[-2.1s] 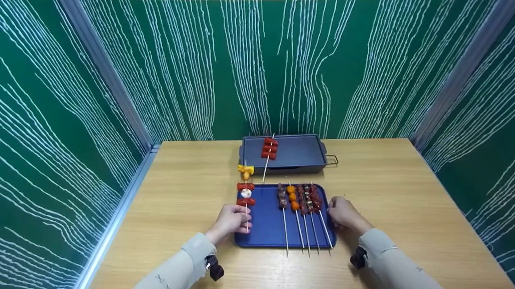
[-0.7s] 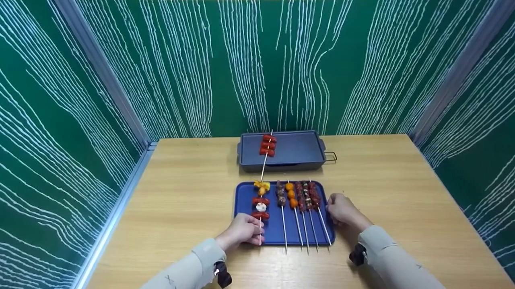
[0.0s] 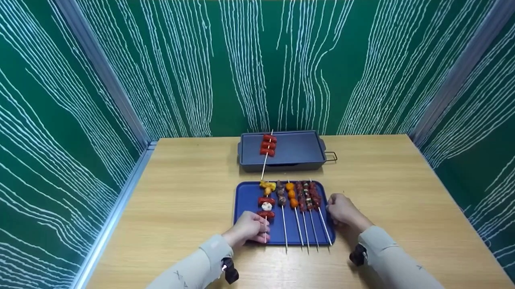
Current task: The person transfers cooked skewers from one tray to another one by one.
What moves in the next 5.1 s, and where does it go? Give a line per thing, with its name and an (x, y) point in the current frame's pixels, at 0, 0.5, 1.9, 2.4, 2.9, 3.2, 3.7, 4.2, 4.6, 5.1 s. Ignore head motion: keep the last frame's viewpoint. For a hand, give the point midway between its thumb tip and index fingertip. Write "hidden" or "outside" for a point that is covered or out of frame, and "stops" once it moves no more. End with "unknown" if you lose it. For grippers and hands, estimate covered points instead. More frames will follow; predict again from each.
left hand: (280, 228) (281, 229) (282, 210) (281, 189) (278, 177) (277, 175) stops

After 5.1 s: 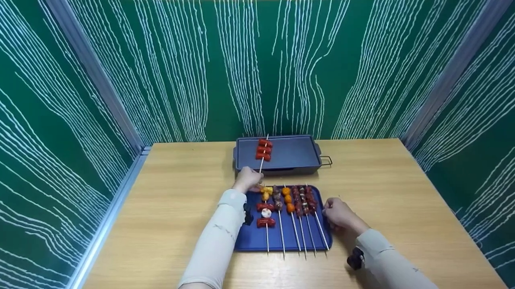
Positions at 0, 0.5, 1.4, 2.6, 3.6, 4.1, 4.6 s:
skewer with three red sausages: (263, 157) (263, 157) (265, 158) (262, 151) (253, 159) (248, 165) (246, 174)
left hand: (272, 176) (273, 174) (277, 173) (276, 173) (267, 182) (263, 189) (260, 198)

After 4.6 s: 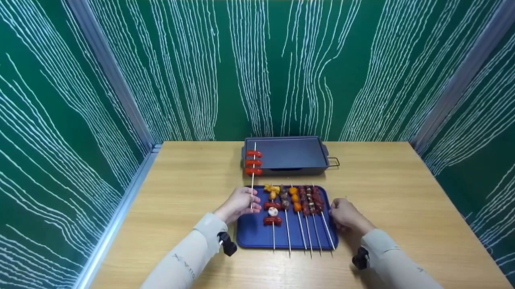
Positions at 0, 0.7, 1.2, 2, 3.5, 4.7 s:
skewer with three red sausages: (253, 172) (254, 181) (255, 189) (252, 198) (254, 208) (254, 209)
left hand: (267, 196) (265, 206) (266, 212) (265, 225) (264, 232) (260, 227)

